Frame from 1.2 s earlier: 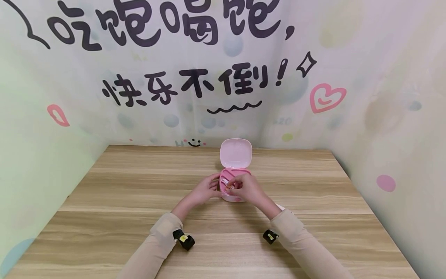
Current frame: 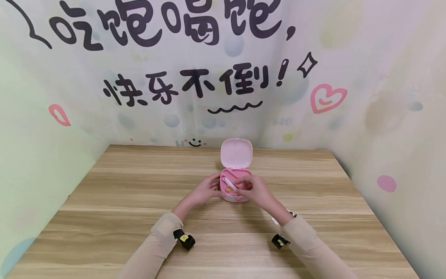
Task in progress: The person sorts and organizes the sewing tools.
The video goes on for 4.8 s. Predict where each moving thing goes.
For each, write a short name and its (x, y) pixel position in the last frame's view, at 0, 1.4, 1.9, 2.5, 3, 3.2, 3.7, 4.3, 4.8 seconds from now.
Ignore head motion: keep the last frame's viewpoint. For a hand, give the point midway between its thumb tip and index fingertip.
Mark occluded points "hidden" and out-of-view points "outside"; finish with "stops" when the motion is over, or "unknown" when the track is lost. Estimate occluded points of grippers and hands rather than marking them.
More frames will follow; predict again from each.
white thread snips with black cap: (275, 206) (275, 206) (275, 206) (271, 205) (271, 206) (271, 204) (268, 196) (256, 185) (248, 180)
right hand: (234, 188) (264, 197) (271, 204) (273, 208) (273, 208) (273, 206) (272, 198) (260, 189) (251, 183)

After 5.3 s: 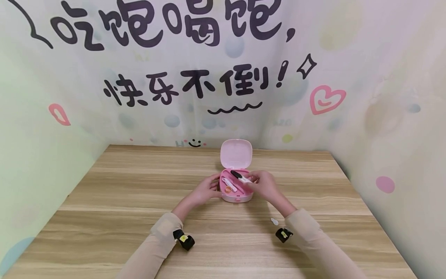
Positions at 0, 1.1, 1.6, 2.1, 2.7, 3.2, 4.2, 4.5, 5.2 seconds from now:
right hand: (245, 181) (236, 180) (235, 181) (236, 181) (245, 184) (253, 188) (274, 216) (275, 222) (274, 223)

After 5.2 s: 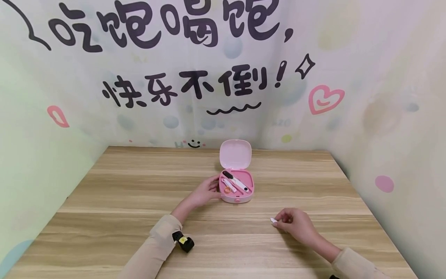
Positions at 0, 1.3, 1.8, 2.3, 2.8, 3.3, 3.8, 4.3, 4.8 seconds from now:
small white needle threader: (274, 221) (277, 214) (275, 204) (268, 192) (259, 182) (250, 179) (245, 179) stops
right hand: (274, 223) (274, 217) (274, 207) (268, 196) (260, 185) (251, 182) (247, 183) (249, 178) (252, 164)

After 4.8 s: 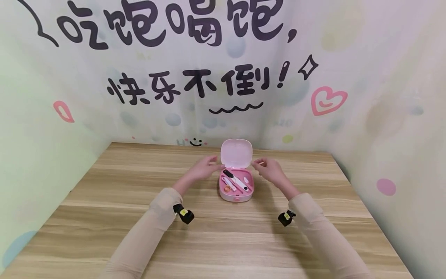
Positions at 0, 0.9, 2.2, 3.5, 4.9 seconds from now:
left hand: (220, 160) (226, 140) (226, 142) (226, 155) (227, 171)
right hand: (253, 164) (251, 142) (249, 142) (250, 155) (248, 173)

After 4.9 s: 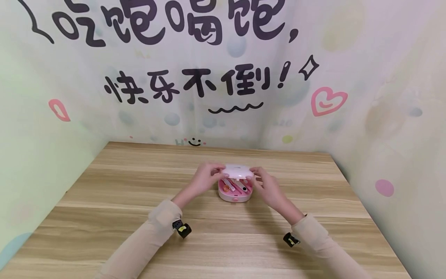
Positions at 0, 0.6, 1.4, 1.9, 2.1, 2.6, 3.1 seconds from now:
left hand: (227, 172) (227, 179) (226, 184) (227, 185) (227, 187) (229, 189) (227, 185)
right hand: (248, 174) (247, 181) (246, 186) (246, 186) (244, 187) (244, 189) (244, 185)

